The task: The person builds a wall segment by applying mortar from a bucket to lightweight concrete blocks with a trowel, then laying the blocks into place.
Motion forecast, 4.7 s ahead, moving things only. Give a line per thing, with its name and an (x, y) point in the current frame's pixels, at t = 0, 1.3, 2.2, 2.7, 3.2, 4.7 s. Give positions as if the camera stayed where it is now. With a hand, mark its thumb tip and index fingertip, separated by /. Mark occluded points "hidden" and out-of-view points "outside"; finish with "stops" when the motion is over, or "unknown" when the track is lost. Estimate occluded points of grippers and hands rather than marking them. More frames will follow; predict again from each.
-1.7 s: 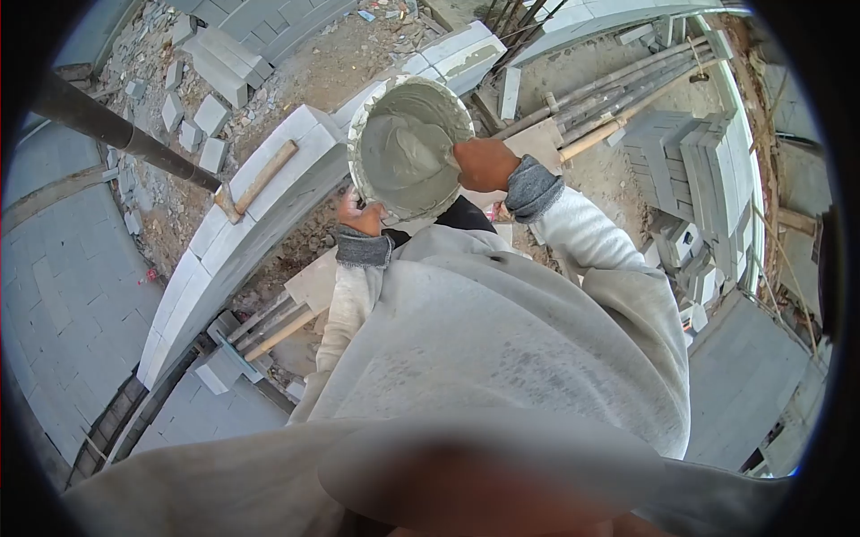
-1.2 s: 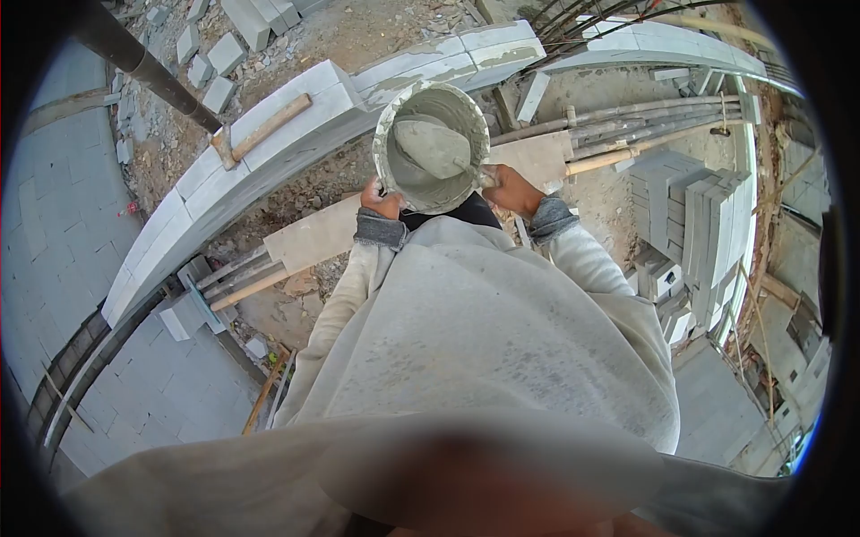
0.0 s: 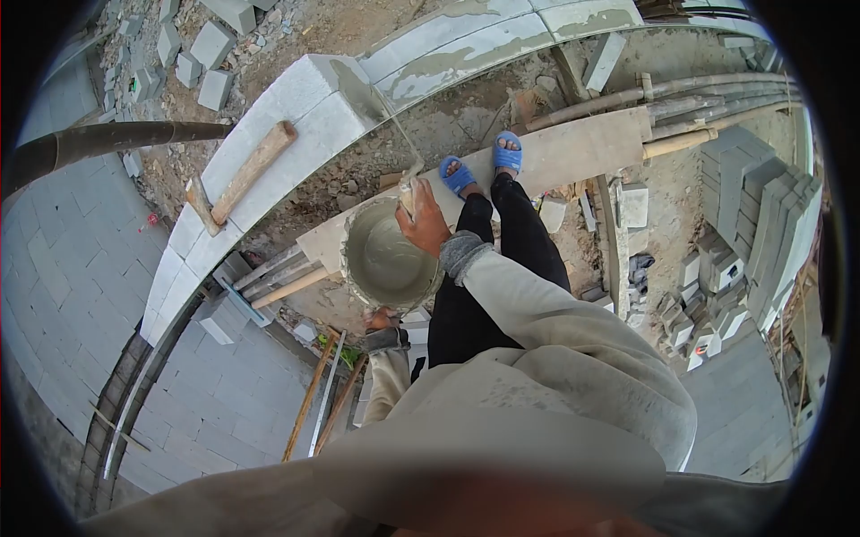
mortar bucket: (392, 252) (497, 170) (500, 188) (502, 197) (514, 168) (551, 138)
trowel with wooden handle: (407, 168) (507, 126) (522, 162) (527, 177) (550, 121) (582, 132)
left hand: (387, 306)/(377, 293) (513, 239)/(492, 221) unknown
right hand: (398, 207)/(411, 174) (592, 129)/(569, 97) unknown

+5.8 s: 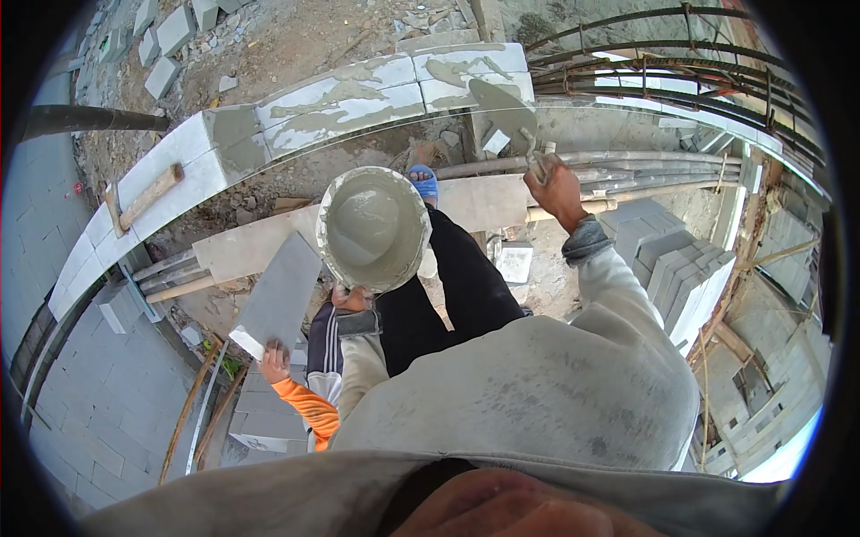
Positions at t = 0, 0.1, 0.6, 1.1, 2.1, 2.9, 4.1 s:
mortar bucket: (374, 228) (369, 232) (305, 319) (160, 438) (77, 348) (72, 405) (72, 405)
trowel with wooden handle: (511, 118) (473, 168) (346, 306) (123, 167) stops
light grey concrete block: (278, 295) (278, 295) (278, 295) (278, 295) (278, 295) (278, 295) (308, 241)
left hand: (362, 289)/(354, 270) (361, 286)/(355, 271) (354, 331)/(340, 315) (262, 407)/(233, 383) (154, 262)/(148, 246) (363, 329)/(363, 323) (298, 273)/(270, 258)
right hand: (528, 174)/(536, 160) (506, 217)/(509, 206) (398, 289)/(398, 256) (169, 195)/(153, 186) (453, 252)/(457, 244) (292, 355)/(265, 361) (310, 245)/(277, 238)

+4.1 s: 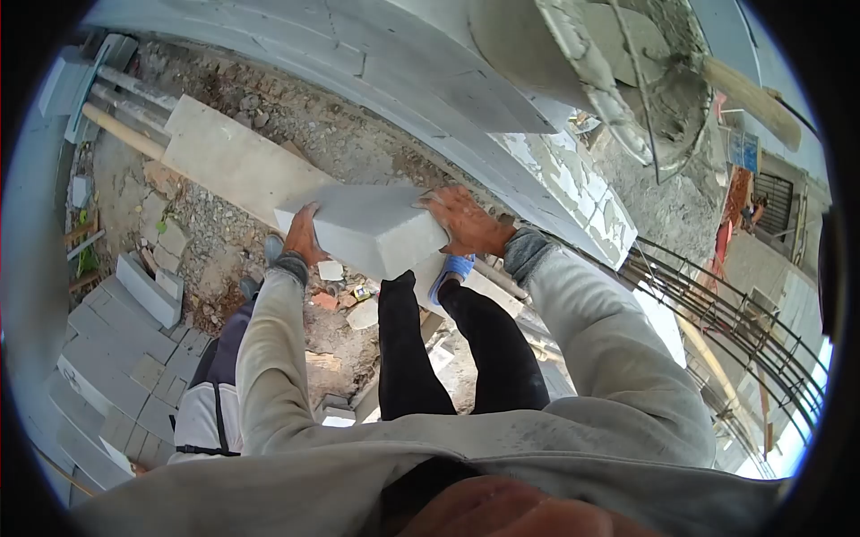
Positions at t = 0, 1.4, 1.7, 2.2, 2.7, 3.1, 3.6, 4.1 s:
light grey concrete block: (370, 226) (714, 376) (758, 322) (738, 233) (702, 218) (674, 221) (642, 218) (621, 215)
left hand: (332, 251)/(317, 202) (719, 389)/(750, 371) (784, 301)/(798, 304) (763, 238)/(778, 225) (715, 217)/(739, 205) (683, 229)/(712, 212) (652, 234)/(681, 209) (629, 227)/(659, 202)
right hand: (445, 249)/(419, 204) (706, 425)/(736, 401) (745, 376)/(769, 360) (730, 293)/(754, 274) (713, 286)/(737, 258) (692, 288)/(715, 258) (669, 282)/(691, 249) (657, 276)/(677, 242)

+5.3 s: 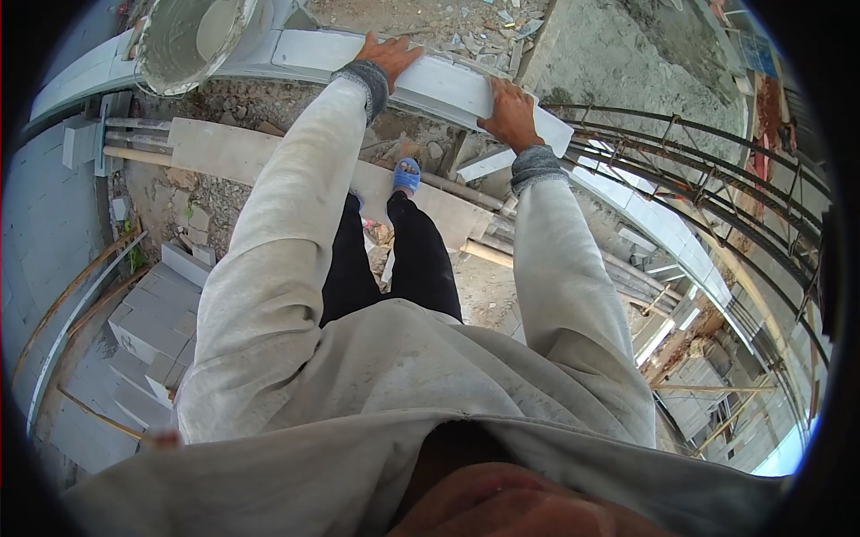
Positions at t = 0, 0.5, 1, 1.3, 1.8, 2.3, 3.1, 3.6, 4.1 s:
hatchet with wooden handle: (136, 43) (136, 43) (136, 43) (137, 47) (139, 55) (126, 170) (545, 203) (551, 194) (550, 189)
light grey concrete block: (433, 83) (437, 82) (419, 77) (401, 68) (416, 73) (416, 73) (460, 93) stops
left hand: (382, 80)/(419, 48) (382, 84)/(421, 49) (368, 73)/(348, 95) (366, 64)/(352, 77) (275, 192)/(272, 188) (275, 248)/(261, 231) (469, 122)/(490, 80) stops
right hand: (482, 121)/(494, 77) (483, 122)/(493, 78) (468, 106)/(493, 77) (420, 77)/(440, 62) (138, 72)/(143, 46) (166, 191)/(175, 160) (530, 211)/(534, 209) (536, 206)/(533, 203) (534, 205)/(535, 205)

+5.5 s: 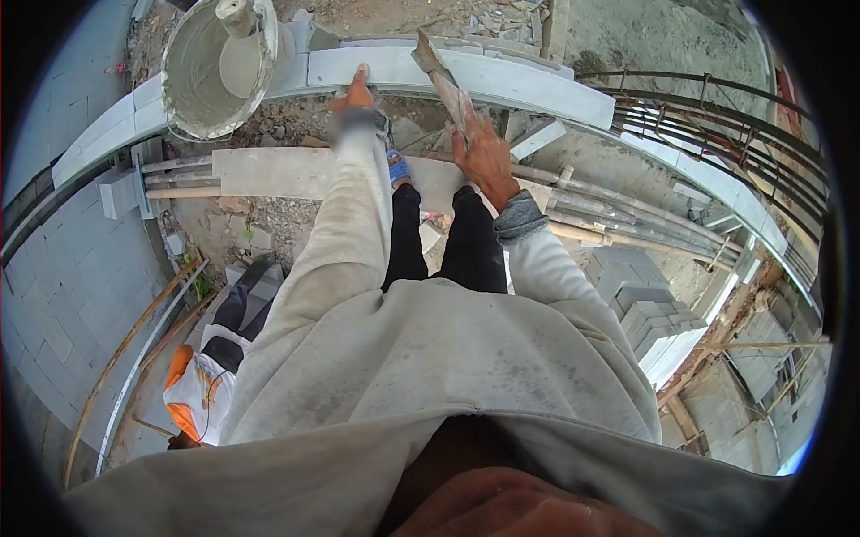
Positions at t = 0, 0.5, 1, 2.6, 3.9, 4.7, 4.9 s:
hatchet with wooden handle: (446, 89) (504, 103) (509, 100) (492, 156) (368, 244) (397, 226) (417, 212)
light grey concrete block: (464, 75) (456, 75) (470, 76) (448, 71) (383, 108) stops
light grey concrete block: hidden hidden hidden (262, 438) (262, 438) (253, 448) (259, 398)
left hand: (355, 71)/(355, 72) (369, 76)/(376, 75) (422, 74)/(420, 71) (356, 101)/(376, 95) (287, 452)/(299, 450) (282, 379)/(264, 397) (273, 348)/(257, 363)
right hand: (456, 133)/(466, 92) (502, 150)/(523, 113) (514, 148)/(531, 114) (493, 182)/(504, 159) (396, 260)/(403, 251) (434, 243)/(425, 222) (456, 229)/(451, 210)

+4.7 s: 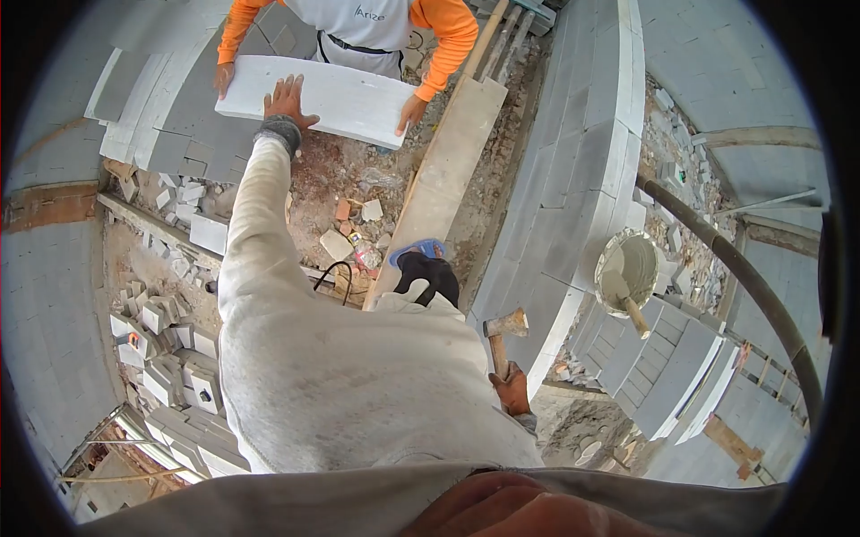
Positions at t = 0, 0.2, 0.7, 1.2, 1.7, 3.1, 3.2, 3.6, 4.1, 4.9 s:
hatchet with wooden handle: (500, 349) (498, 356) (487, 313) (470, 204) (491, 240) (430, 437) (367, 420) (279, 360) (304, 383) hidden
light grey concrete block: (320, 101) (346, 113) (460, 131) (481, 164) (536, 201) (623, 396) (617, 400) (612, 412) (594, 404) (563, 387)
left hand: (316, 123)/(296, 79) (336, 105)/(322, 71) (457, 126)/(468, 119) (530, 130)/(533, 160) (416, 177)/(417, 192) (645, 448)/(662, 448) (644, 451)/(655, 457) (639, 443)/(642, 462) (611, 411)/(618, 428) (566, 384)/(580, 396)
right hand: (493, 375)/(502, 369) (492, 383)/(502, 380) (481, 325)/(482, 326) (468, 193)/(457, 194) (476, 230)/(481, 221) (431, 432)/(426, 429) (373, 413)/(363, 411) (273, 347)/(265, 345) (297, 377)/(287, 373) (284, 384)/(275, 386)

